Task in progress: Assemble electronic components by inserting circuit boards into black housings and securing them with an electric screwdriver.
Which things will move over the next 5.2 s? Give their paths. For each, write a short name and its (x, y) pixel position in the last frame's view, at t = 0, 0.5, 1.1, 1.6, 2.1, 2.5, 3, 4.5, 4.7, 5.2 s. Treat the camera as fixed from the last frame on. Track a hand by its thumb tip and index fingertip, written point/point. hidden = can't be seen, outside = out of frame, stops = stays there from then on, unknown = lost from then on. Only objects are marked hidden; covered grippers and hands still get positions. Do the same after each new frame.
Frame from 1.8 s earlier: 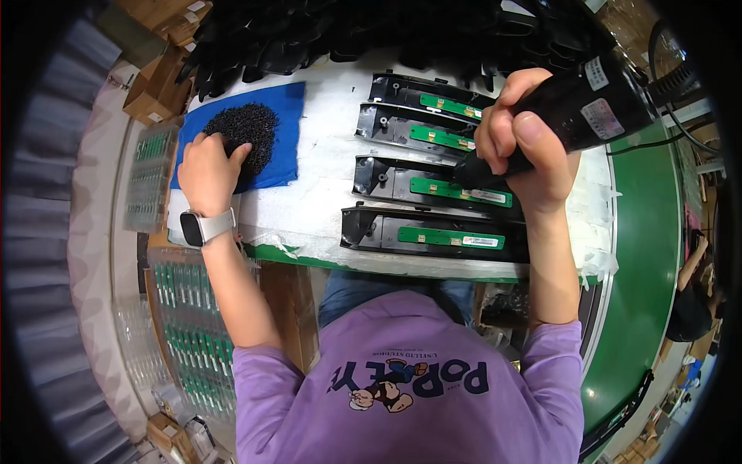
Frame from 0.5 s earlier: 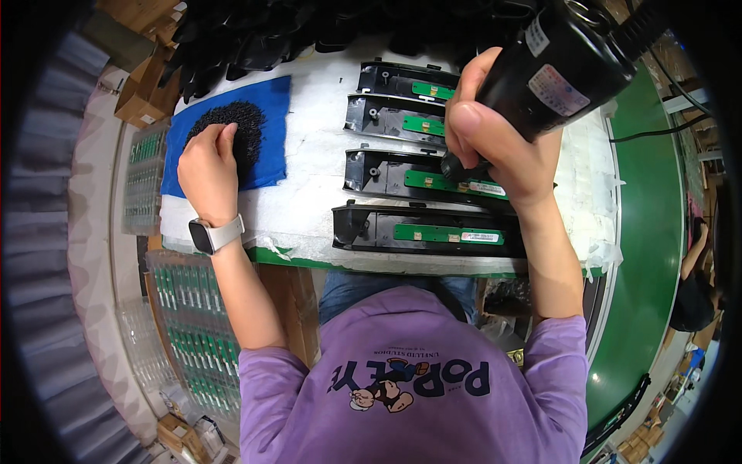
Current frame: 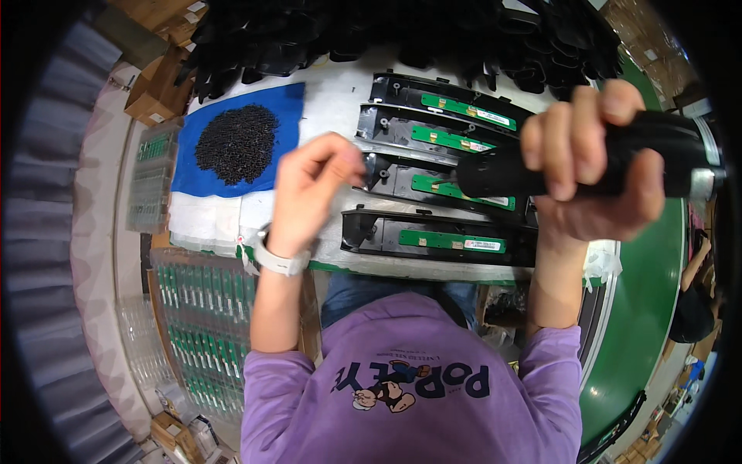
black electric screwdriver: (586, 162) (578, 182) (544, 123) (498, 97) (478, 91) (532, 124) (552, 152) (622, 163) (625, 173) (616, 168)
left hand: (355, 151)/(360, 166) (412, 186)/(413, 196) (389, 174)/(390, 173) (381, 172)/(385, 165) (381, 170)/(379, 179) (385, 182)/(387, 176) (400, 207)/(401, 192) (229, 130)/(224, 133) (229, 128)/(223, 128) (313, 141)/(314, 130)
right hand: (658, 176)/(609, 96) (683, 210)/(653, 134) (583, 78)/(535, 53) (432, 104)/(433, 76) (383, 135)/(404, 114) (570, 118)/(492, 63) (642, 138)/(580, 74) (603, 149)/(595, 129) (581, 174)/(585, 158) (558, 173)/(567, 153)

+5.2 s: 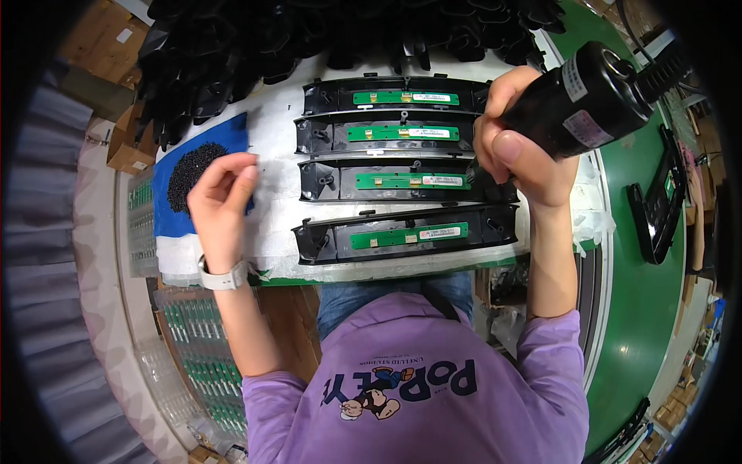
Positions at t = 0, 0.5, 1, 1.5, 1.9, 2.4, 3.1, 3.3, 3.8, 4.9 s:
black electric screwdriver: (559, 113) (577, 117) (551, 202) (537, 220) (536, 282) (497, 249) (561, 252) (547, 257) (543, 227) (506, 270)
black housing with green circuit board: (406, 234) (406, 234) (406, 234) (406, 234) (418, 236) (413, 234) (391, 245) stops
left hand: (254, 169)/(253, 158) (328, 179)/(333, 171) (382, 228)/(389, 214) (383, 239)/(381, 215) (414, 279)/(400, 241) (402, 261)/(403, 246) (357, 245)/(346, 226) (199, 174)/(192, 171) (194, 168)/(192, 171) (343, 218)/(351, 215)
right hand: (484, 138)/(494, 112) (523, 135)/(504, 84) (671, 225)/(631, 132) (655, 224)/(607, 138) (545, 361)/(550, 230) (432, 265)/(463, 197) (627, 297)/(604, 202) (579, 296)/(562, 212) (588, 240)/(554, 180) (602, 378)/(627, 259)

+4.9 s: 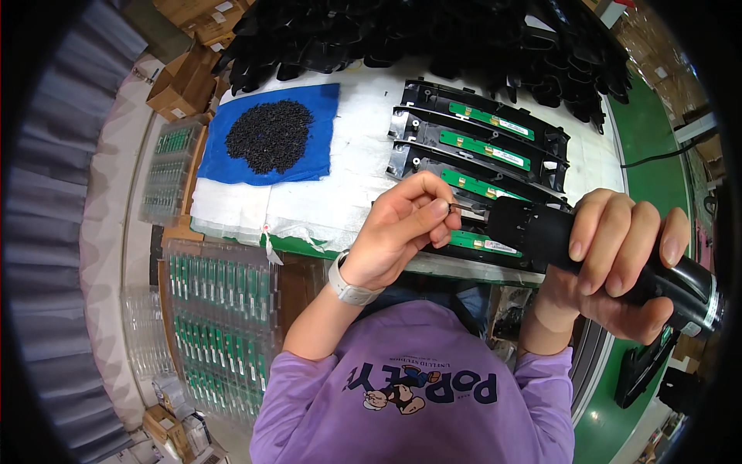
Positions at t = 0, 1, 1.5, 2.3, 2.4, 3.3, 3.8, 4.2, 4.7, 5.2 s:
black electric screwdriver: (601, 255) (607, 256) (593, 219) (559, 208) (561, 203) (560, 188) (545, 168) (520, 170) (450, 231) (595, 180)
left hand: (442, 204)/(448, 203) (460, 211)/(464, 206) (445, 217)/(451, 202) (389, 174)/(398, 161) (386, 175)/(395, 161) (411, 203)/(420, 194) (374, 179)/(384, 167) (355, 182)/(354, 173) (357, 176)/(382, 185) (364, 178)/(369, 180)
right hand: (654, 331)/(668, 252) (671, 300)/(674, 229) (627, 221)/(601, 163) (462, 240)/(489, 197) (477, 241)/(500, 198) (648, 218)/(618, 135) (594, 155)/(539, 108) (444, 212)/(455, 177) (397, 277)/(394, 236) (618, 202)/(596, 161)

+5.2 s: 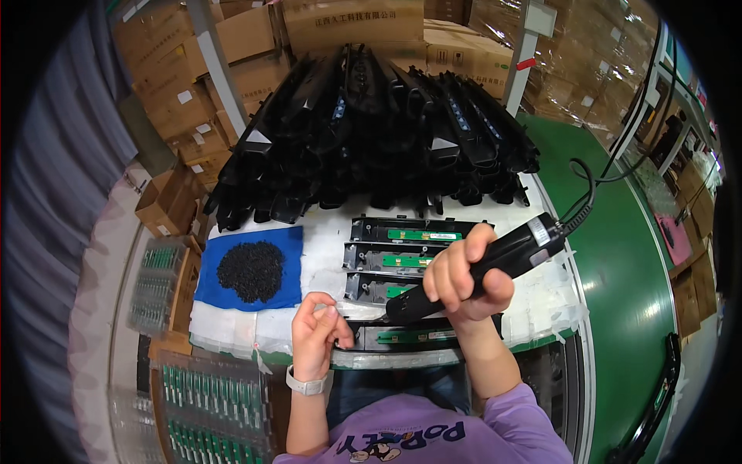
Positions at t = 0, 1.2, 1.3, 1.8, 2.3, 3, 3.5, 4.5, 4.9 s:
black electric screwdriver: (475, 269) (494, 285) (514, 290) (532, 304) (521, 304) (513, 306) (527, 307) (549, 269) (549, 269)
black housing with green circuit board: (400, 290) (400, 290) (400, 290) (400, 290) (400, 290) (400, 290) (400, 290) (400, 290) (412, 314)
black housing with green circuit board: (408, 261) (408, 261) (408, 261) (408, 261) (408, 261) (408, 261) (408, 261) (408, 261) (417, 307)
black housing with green circuit board: (420, 234) (420, 234) (420, 234) (420, 234) (420, 234) (420, 234) (420, 234) (417, 240) (422, 294)
left hand: (326, 304)/(331, 305) (365, 326)/(351, 298) (307, 271)/(299, 276) (358, 316)/(348, 287) (395, 357)/(395, 323) (400, 355)/(397, 324) (403, 355)/(397, 322) (421, 367)/(436, 350) (428, 359)/(431, 335)
right hand: (498, 276)/(476, 255) (536, 275)/(503, 251) (538, 299)/(515, 265) (532, 317)/(525, 281) (516, 318)/(515, 283) (503, 323)/(504, 293) (535, 329)/(526, 289) (449, 245)/(462, 226) (459, 349)/(433, 288)

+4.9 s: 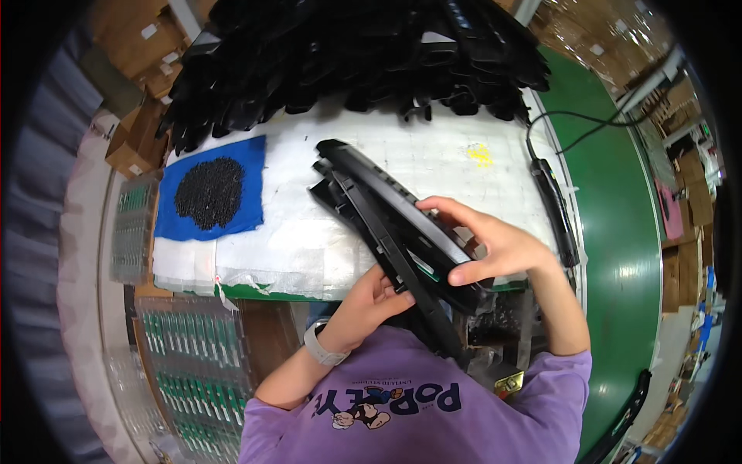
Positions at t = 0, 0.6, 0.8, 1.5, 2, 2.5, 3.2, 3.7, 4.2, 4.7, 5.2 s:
black housing with green circuit board: (388, 258) (582, 298) (629, 314) (632, 339) (632, 339) (632, 339) hidden hidden hidden hidden hidden
black housing with green circuit board: (394, 238) (570, 290) (628, 313) (632, 339) (632, 339) (632, 339) hidden hidden hidden hidden hidden
black housing with green circuit board: (400, 226) (581, 294) (632, 317) (633, 339) (633, 339) (633, 339) hidden hidden hidden hidden hidden
black housing with green circuit board: (406, 211) (600, 300) (636, 322) (635, 344) (635, 344) (635, 344) hidden hidden hidden hidden hidden
black housing with button row: hidden hidden hidden hidden hidden hidden (520, 21) (475, 200) (411, 234) (412, 235) (401, 224)
black housing with button row: hidden hidden hidden hidden hidden hidden (530, 18) (485, 147) (392, 200) (407, 187) (410, 181)
left hand: (413, 291)/(416, 261) (552, 287)/(549, 266) (635, 289)/(617, 297) (404, 210)/(406, 206) (374, 198)/(372, 196) (380, 206)/(379, 204) (372, 201)/(371, 200) (348, 194)/(328, 138) (350, 194)/(345, 176) (360, 202)/(359, 195) (369, 209)/(370, 200)
right hand: (450, 282)/(420, 204) (553, 340)/(584, 285) (623, 330)/(634, 311) (592, 231)/(615, 214) (503, 27)/(501, 12) (504, 25)/(500, 14) (537, 16)/(534, 9) (533, 226)/(530, 208) (446, 223)/(427, 194) (457, 208)/(453, 192) (426, 243)/(423, 225)

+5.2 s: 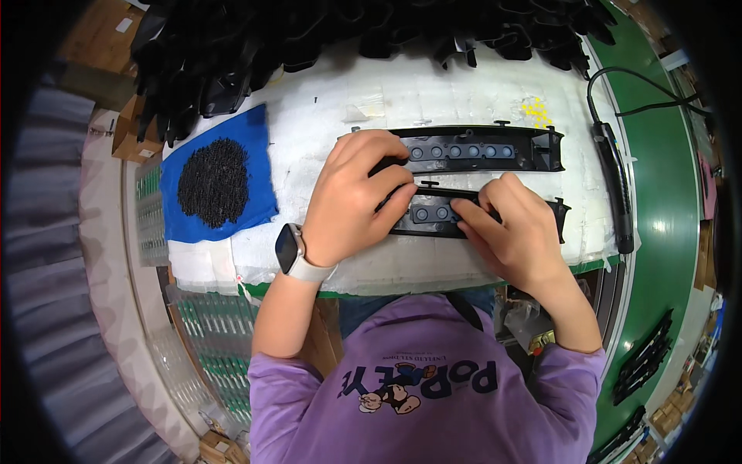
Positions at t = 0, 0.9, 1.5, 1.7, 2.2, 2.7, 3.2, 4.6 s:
black housing with button row: (446, 213) (501, 255) (501, 255) (501, 255) (501, 255) (444, 177) (453, 173) (453, 173)
black housing with button row: (454, 151) (458, 173) (444, 144) (436, 128) (428, 129) (433, 121) (441, 130) (441, 130)
black housing with button row: hidden outside outside outside (471, 236) (437, 211) (450, 218) (450, 218)
small black plastic strip: (466, 213) (532, 80) (545, 84) stops
left hand: (405, 188)/(405, 178) (399, 195)/(402, 183) (395, 171)/(396, 167) (389, 154)/(386, 152) (330, 132)/(325, 123) (395, 169)/(387, 159) (400, 190)/(397, 163) (407, 197)/(399, 172)
right hand: (474, 227)/(472, 208) (551, 87)/(553, 78) outside unknown

